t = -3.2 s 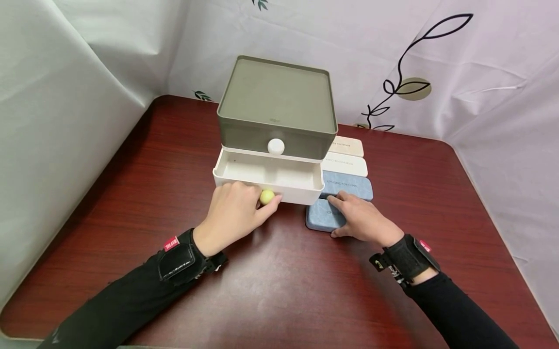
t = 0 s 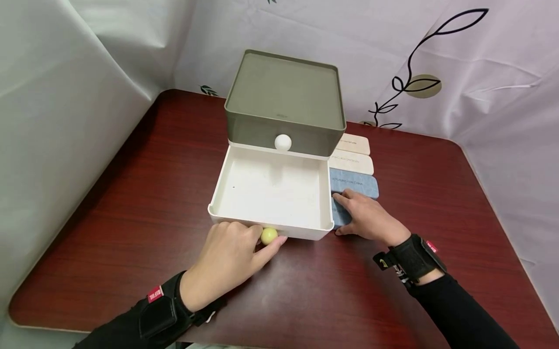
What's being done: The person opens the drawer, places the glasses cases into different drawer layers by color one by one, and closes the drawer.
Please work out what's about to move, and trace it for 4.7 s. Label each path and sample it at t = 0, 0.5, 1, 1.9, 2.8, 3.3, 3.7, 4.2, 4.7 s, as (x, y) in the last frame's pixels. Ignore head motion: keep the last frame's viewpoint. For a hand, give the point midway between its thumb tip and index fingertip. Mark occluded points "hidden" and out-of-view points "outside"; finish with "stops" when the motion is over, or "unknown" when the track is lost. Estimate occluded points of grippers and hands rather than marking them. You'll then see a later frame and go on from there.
blue glasses case: (341, 213) (341, 213) (341, 213) (353, 210) (367, 197) (367, 193) (369, 188) (368, 182) (355, 180)
left hand: (262, 250) (262, 256) (261, 260) (259, 263) stops
right hand: (334, 215) (334, 214) (333, 214) (346, 213) (361, 200) (360, 194) (360, 190) (360, 184) (346, 181)

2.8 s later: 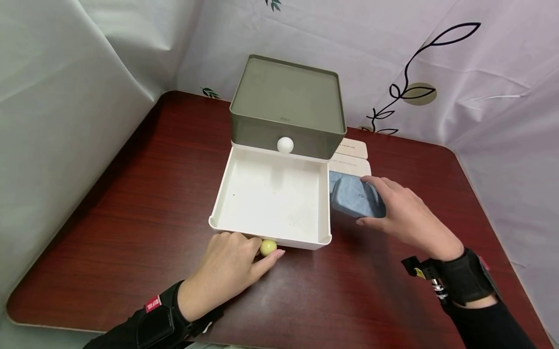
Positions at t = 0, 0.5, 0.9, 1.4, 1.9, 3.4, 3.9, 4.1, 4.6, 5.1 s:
blue glasses case: (365, 199) (366, 194) (367, 190) (366, 184) (354, 181) (312, 183) (298, 181) (292, 180) (287, 179) (274, 181)
right hand: (359, 202) (359, 196) (359, 192) (359, 186) (346, 183) (299, 186) (283, 185) (278, 183) (272, 182) (259, 182)

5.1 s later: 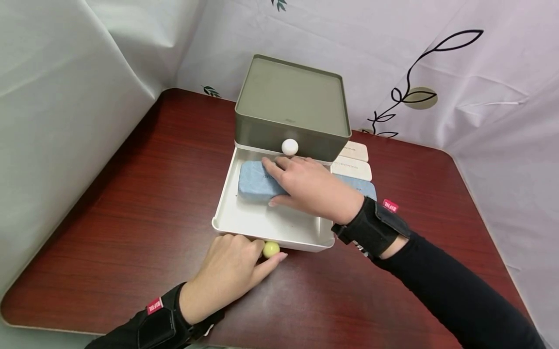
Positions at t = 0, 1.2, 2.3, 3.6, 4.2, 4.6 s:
right hand: (263, 183) (264, 177) (266, 162) (295, 177) (355, 166) (355, 174)

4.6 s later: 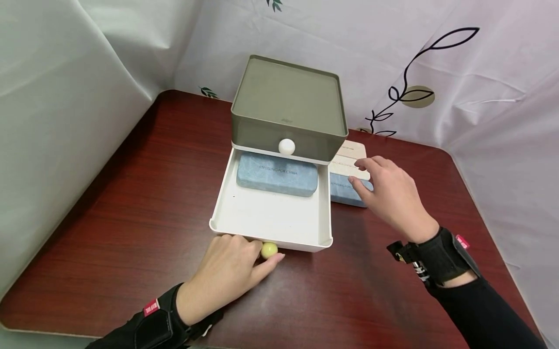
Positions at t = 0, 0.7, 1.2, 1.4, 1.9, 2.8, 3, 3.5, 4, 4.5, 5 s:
blue glasses case: (344, 189) (344, 189) (344, 189) (344, 189) (344, 189) (344, 193) (344, 194) (345, 194) (350, 193) (357, 194) (361, 198)
right hand: (353, 173) (341, 185) (334, 188) (333, 188) (333, 188) (332, 192) (331, 192) (333, 192) (342, 194) (347, 196) (350, 200)

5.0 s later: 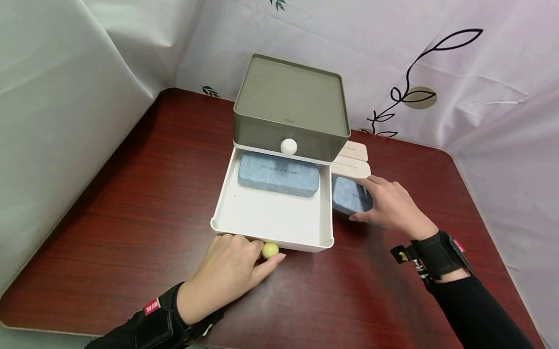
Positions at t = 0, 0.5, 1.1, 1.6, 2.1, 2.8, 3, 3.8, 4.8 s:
blue glasses case: (363, 199) (365, 199) (367, 196) (367, 193) (368, 187) (357, 186) (348, 187) (317, 187) (290, 191)
right hand: (351, 200) (356, 200) (356, 199) (354, 192) (360, 187) (346, 191) (339, 191) (303, 190) (275, 194)

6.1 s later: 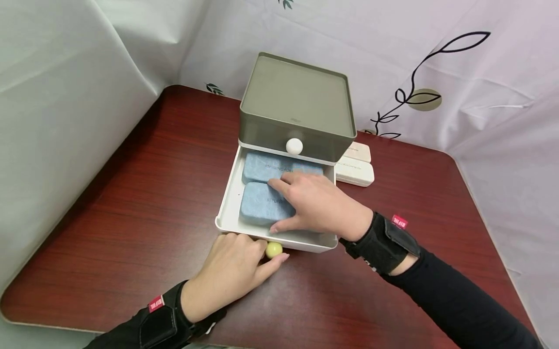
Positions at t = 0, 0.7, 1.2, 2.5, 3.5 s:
right hand: (268, 210) (268, 217) (275, 212) (344, 177) (345, 173)

